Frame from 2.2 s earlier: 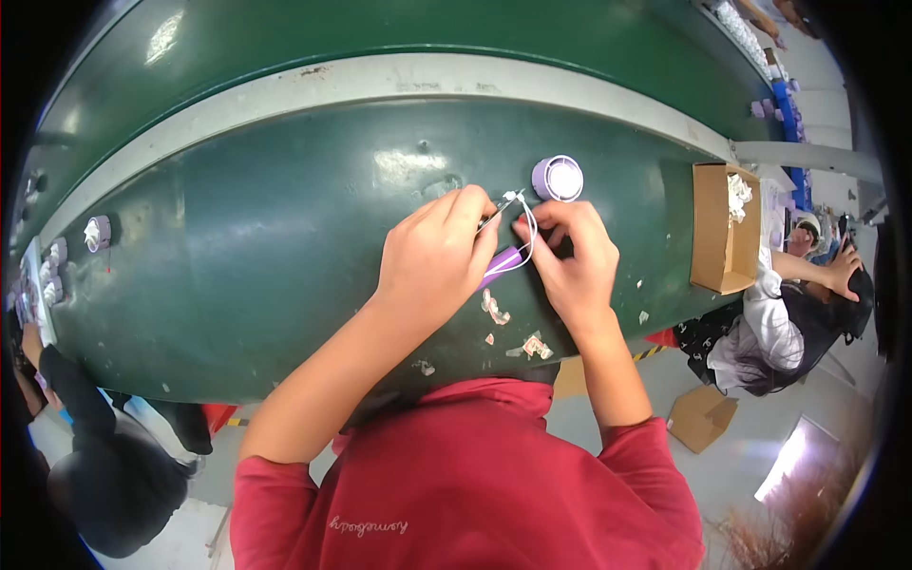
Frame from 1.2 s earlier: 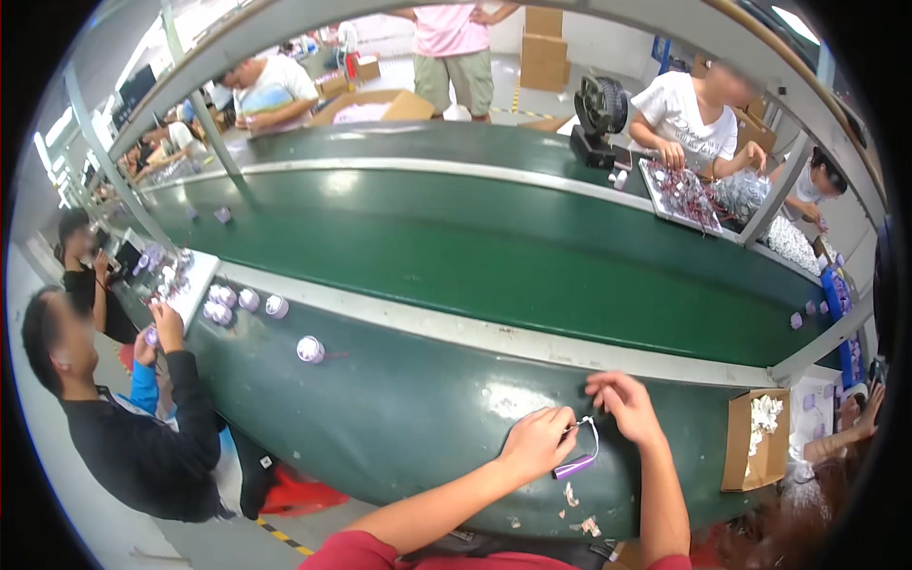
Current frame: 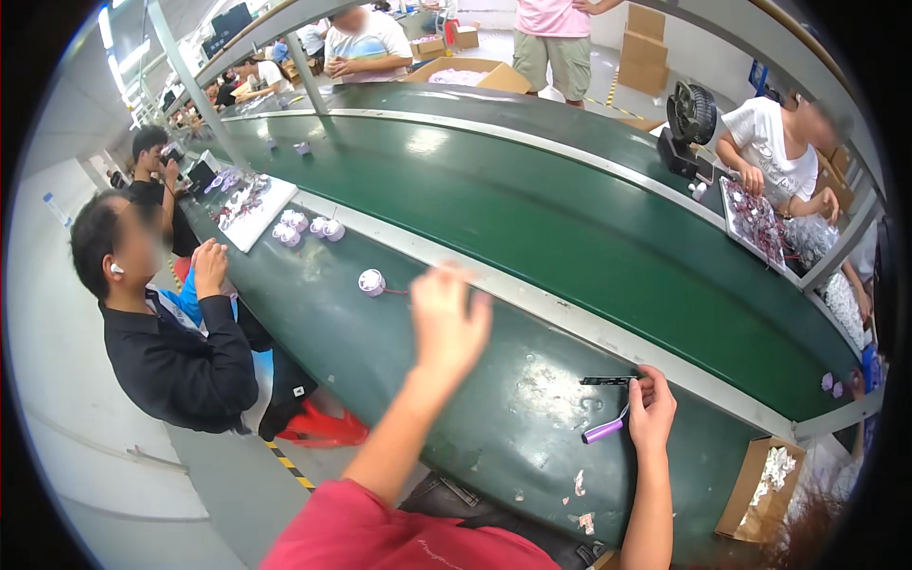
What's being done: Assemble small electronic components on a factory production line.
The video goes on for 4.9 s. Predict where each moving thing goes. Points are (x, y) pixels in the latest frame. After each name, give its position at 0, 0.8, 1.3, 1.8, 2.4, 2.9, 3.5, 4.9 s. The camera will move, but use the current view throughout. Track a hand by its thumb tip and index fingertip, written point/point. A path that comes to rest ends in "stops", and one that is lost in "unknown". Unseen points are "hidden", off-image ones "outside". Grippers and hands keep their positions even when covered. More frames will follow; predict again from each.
purple battery wired to a small circuit board: (604, 429) (606, 427) (583, 424) (579, 420) (579, 418) (579, 418) (576, 411) (584, 418)
purple mini fan head with red wire: (372, 282) (395, 280) (350, 274) (353, 270) (355, 271) (355, 271) (369, 276) (369, 276)
left hand: (480, 297)/(472, 272) (407, 287)/(391, 264) (349, 273)/(342, 254) (377, 271)/(377, 263) (382, 272)/(380, 266) (382, 272)/(381, 268) (523, 330)/(526, 318) (589, 378)/(601, 364)
right hand: (632, 382)/(637, 368) (634, 380)/(635, 372) (607, 376)/(614, 363) (604, 375)/(610, 366) (603, 372)/(608, 365) (603, 373)/(609, 365) (600, 374)/(606, 357) (608, 376)/(612, 373)

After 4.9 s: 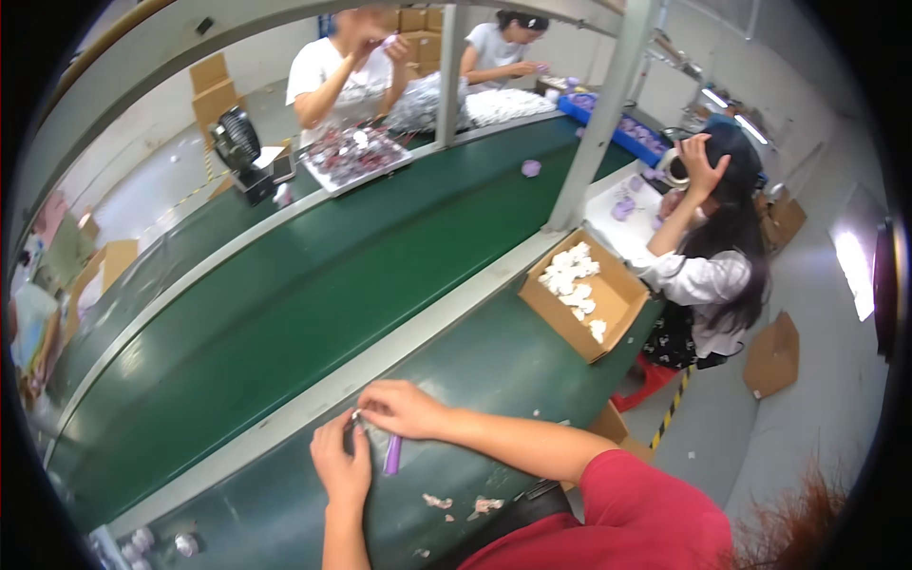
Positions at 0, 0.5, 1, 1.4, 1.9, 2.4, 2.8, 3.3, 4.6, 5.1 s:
purple battery wired to a small circuit board: (392, 453) (398, 452) (396, 452) (397, 450) (391, 457) (415, 434) (418, 437) (424, 440) (403, 449) (399, 447)
left hand: (357, 430)/(351, 412) (363, 428)/(356, 412) (363, 430)/(355, 414) (365, 429)/(357, 412) (361, 436)/(349, 419) (383, 415)/(372, 401) (387, 414)/(375, 399) (391, 419)/(380, 402) (372, 431)/(358, 419) (357, 426)/(346, 421)
right hand: (365, 413)/(366, 406) (371, 412)/(371, 406) (369, 414)/(369, 407) (369, 412)/(366, 405) (362, 419)/(360, 411) (392, 394)/(388, 390) (394, 397)/(390, 391) (398, 400)/(395, 394) (377, 408)/(379, 402) (377, 405)/(376, 396)

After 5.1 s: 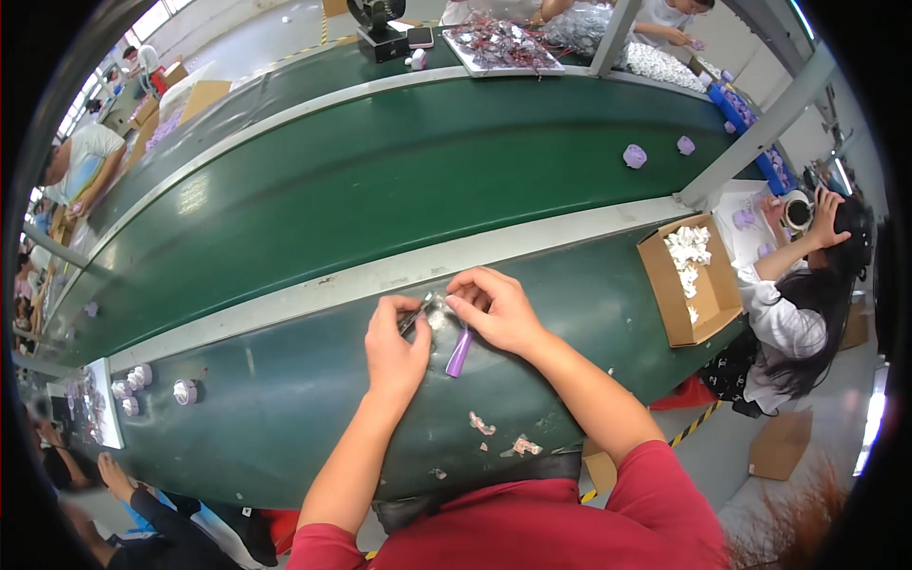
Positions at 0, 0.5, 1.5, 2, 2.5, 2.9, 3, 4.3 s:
purple mini fan head with red wire: (634, 155) (621, 150) (484, 299) (481, 290) (466, 308) (472, 309) (472, 309) (484, 299)
left hand: (422, 316)/(413, 307) (435, 317)/(422, 310) (452, 319)/(436, 315) (460, 333)/(448, 331) (464, 332)/(455, 331) stops
right hand: (454, 301)/(457, 291) (607, 166)/(600, 139) (529, 290)/(525, 265) (511, 311)/(511, 304) (491, 316)/(499, 305) (488, 320)/(502, 311) stops

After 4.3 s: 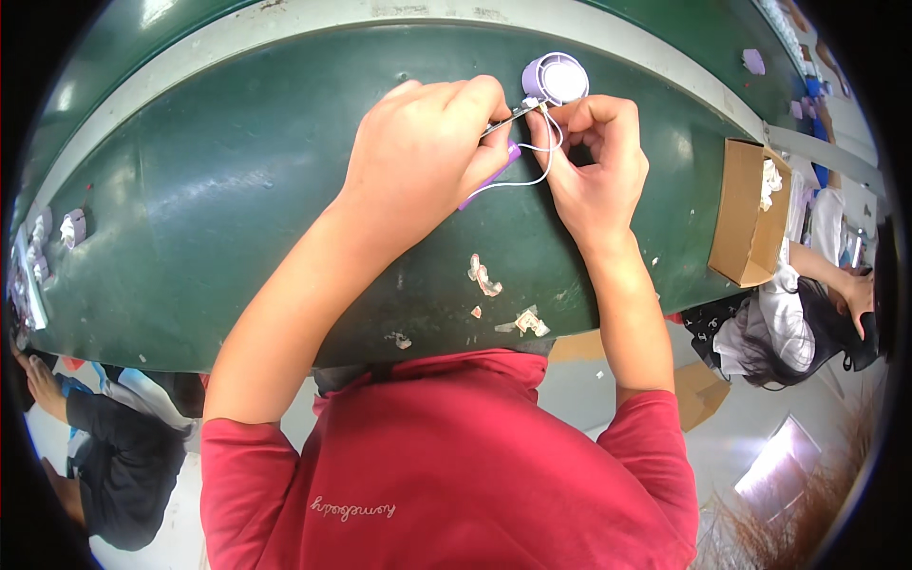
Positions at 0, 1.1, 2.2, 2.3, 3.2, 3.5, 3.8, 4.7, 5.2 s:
purple battery wired to a small circuit board: (497, 165) (524, 217) (481, 195) (480, 196) (486, 201) stops
purple mini fan head with red wire: (556, 80) (58, 203) stops
purple mini fan head with red wire: (752, 60) (752, 60) (752, 60) (580, 90) (554, 78) stops
left hand: (492, 127)/(487, 116) (524, 183)/(513, 169) (479, 123)/(459, 119) (477, 123)/(457, 119) (496, 125)/(475, 121) (494, 125)/(477, 124) (493, 126)/(480, 124) (493, 132)/(478, 127) (496, 125)/(482, 120)
right hand: (529, 116)/(567, 116) outside (604, 114)/(635, 59) (611, 134)/(616, 88) (532, 119)/(542, 109) (527, 119)/(542, 115) (528, 118)/(542, 115) (524, 121)/(561, 111) (529, 121)/(565, 116)

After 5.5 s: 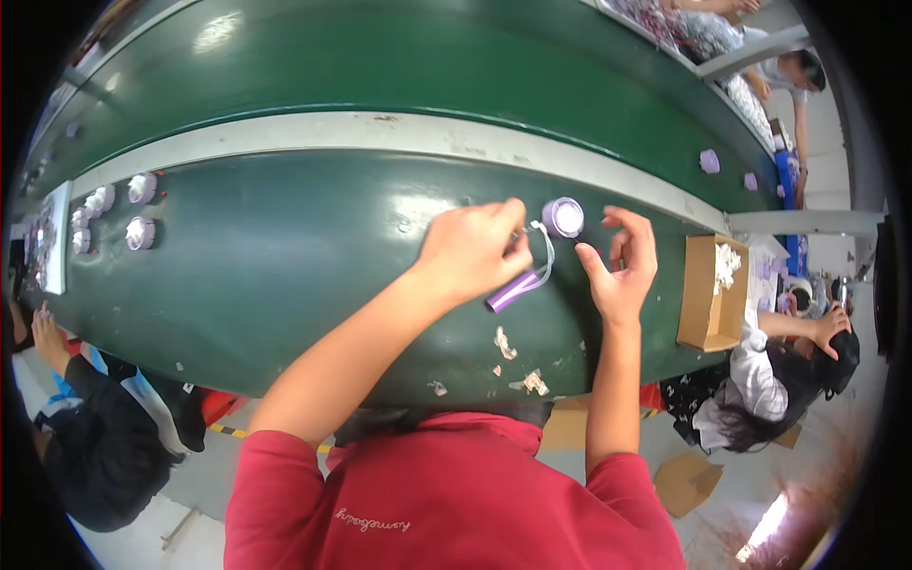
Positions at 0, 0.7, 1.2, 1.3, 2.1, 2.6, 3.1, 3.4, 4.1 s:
purple battery wired to a small circuit board: (512, 291) (528, 307) (522, 305) (528, 307) (520, 301) (515, 289) stops
purple mini fan head with red wire: (710, 161) (710, 161) (706, 168) (712, 170) (593, 220) (588, 213) (574, 209) stops
left hand: (523, 242)/(513, 232) (539, 275)/(530, 267) (538, 272)/(528, 265) (544, 275)/(535, 266) (514, 258)/(503, 247) (515, 233)/(501, 225) (521, 238)/(507, 229) stops
right hand: (570, 245)/(599, 216) (546, 115)/(548, 87) (701, 175)/(707, 155) (706, 172)/(716, 156) (601, 244)/(614, 207) (546, 236)/(554, 230) stops

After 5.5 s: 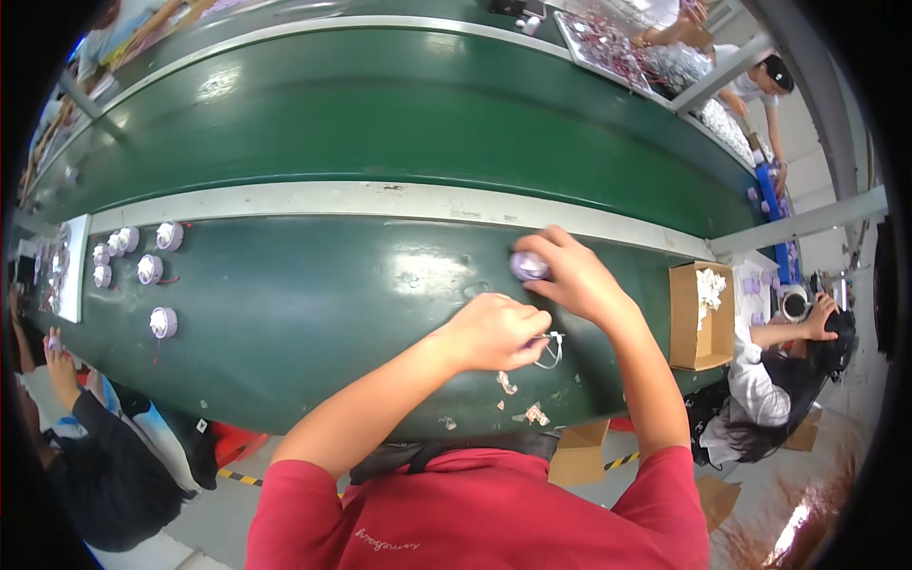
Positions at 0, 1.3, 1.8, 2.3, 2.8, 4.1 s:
purple battery wired to a small circuit board: (539, 343) (516, 290) (522, 283) (521, 282) (520, 287) (502, 288)
purple mini fan head with red wire: (530, 265) (171, 266) stops
left hand: (540, 340)/(525, 330) (497, 245)/(483, 239) (508, 245)/(492, 245) (513, 255)/(491, 247) (510, 261)/(491, 252) (488, 265)/(470, 258)
right hand: (527, 282)/(514, 244) (513, 245)/(516, 241) (521, 236)/(523, 236) (525, 235)/(523, 231) (524, 237)/(519, 233) (495, 238)/(494, 234)

